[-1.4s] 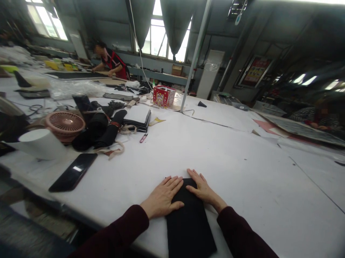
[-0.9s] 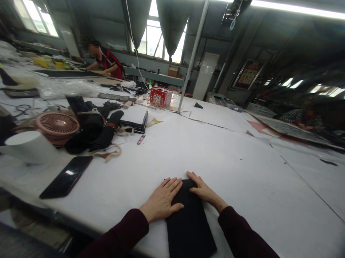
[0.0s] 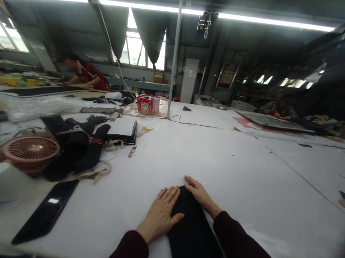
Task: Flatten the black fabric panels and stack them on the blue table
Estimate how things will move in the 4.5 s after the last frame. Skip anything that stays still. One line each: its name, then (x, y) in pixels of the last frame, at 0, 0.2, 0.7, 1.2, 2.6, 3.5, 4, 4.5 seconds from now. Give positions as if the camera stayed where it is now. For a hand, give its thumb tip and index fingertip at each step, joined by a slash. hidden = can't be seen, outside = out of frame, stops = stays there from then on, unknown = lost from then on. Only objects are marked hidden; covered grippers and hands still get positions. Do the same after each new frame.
stack of black fabric panels: (192, 226) (190, 227) (190, 226) (191, 229) (187, 236) (184, 222) (145, 211) (159, 220)
right hand: (186, 186)/(184, 177) (188, 186)/(185, 176) (187, 185)/(185, 175) (192, 187)/(191, 173) (182, 201)/(177, 187) (213, 237)/(216, 212) (186, 209)/(185, 195) (166, 207)/(159, 204)

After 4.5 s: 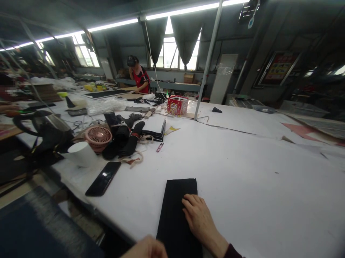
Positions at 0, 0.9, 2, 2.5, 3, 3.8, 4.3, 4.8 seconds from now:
stack of black fabric panels: (180, 219) (180, 213) (176, 225) (176, 225) (177, 225) (178, 227) (177, 226) (179, 230)
left hand: (174, 245)/(172, 243) (178, 193)/(178, 177) (175, 191)/(180, 186) (169, 198)/(179, 188) (168, 176)/(175, 172) (183, 180)/(184, 169) stops
right hand: (187, 209)/(181, 204) (189, 186)/(184, 179) (188, 197)/(182, 186) (184, 205)/(183, 189) (186, 206)/(183, 191) (179, 164)/(176, 159) (178, 169)/(179, 162) (189, 177)/(190, 166)

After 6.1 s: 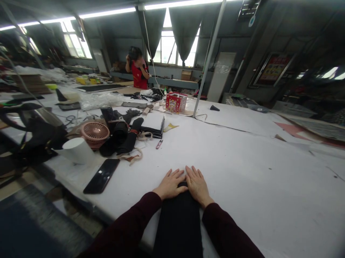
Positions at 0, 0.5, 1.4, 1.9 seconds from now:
stack of black fabric panels: (180, 221) (180, 223) (189, 204) (184, 206)
left hand: (187, 189)/(188, 177) (180, 193)/(185, 181) unknown
right hand: (188, 179)/(184, 172) (188, 178)/(185, 169) (182, 173)/(183, 163) (180, 172)/(182, 163)

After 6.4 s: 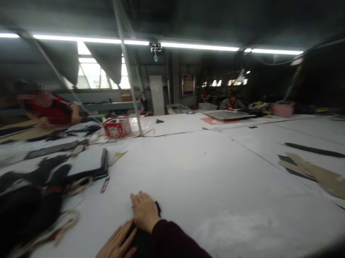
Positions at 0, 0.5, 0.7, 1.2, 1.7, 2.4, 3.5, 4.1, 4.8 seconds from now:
stack of black fabric panels: (143, 242) outside outside outside outside outside (142, 256) (132, 252) outside
right hand: (133, 208)/(132, 195) (130, 207)/(127, 196) (130, 207)/(127, 196) (130, 207)/(127, 196) (130, 207)/(127, 196) (130, 207)/(126, 196) (146, 196)/(150, 182) (149, 224)/(153, 204) (138, 241)/(140, 222)

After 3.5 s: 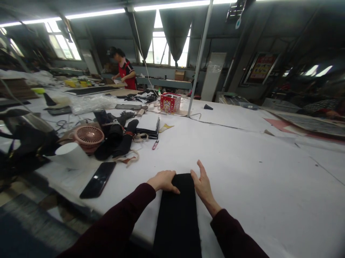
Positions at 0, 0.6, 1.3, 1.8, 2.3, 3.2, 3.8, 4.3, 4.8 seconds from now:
stack of black fabric panels: (178, 214) (172, 205) (170, 212) (168, 211) (167, 214) stops
left hand: (178, 193)/(175, 178) (155, 186)/(151, 186) (169, 200)/(170, 184) (168, 198)/(169, 185) (164, 201)/(171, 190) unknown
right hand: (193, 172)/(198, 162) (189, 195)/(194, 181) (178, 201)/(181, 188) (179, 197)/(179, 190) (177, 207)/(175, 193) (162, 179)/(166, 169) (186, 192)/(189, 179) (185, 163)/(189, 150) (171, 188)/(171, 173)

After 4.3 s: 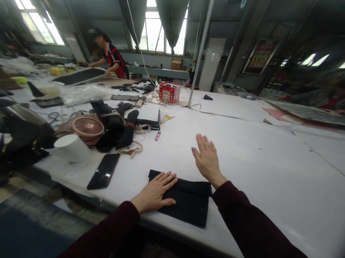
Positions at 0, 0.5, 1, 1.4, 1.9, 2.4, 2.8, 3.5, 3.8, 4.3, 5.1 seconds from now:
right hand: (195, 151)/(198, 137) (180, 175)/(179, 162) (182, 181)/(177, 170) (184, 180)/(177, 169) (182, 179)/(177, 168) (181, 179)/(177, 168) (182, 179)/(177, 167) (180, 180)/(175, 168) (178, 191)/(169, 181) (186, 199)/(177, 194) (178, 198)/(172, 190)

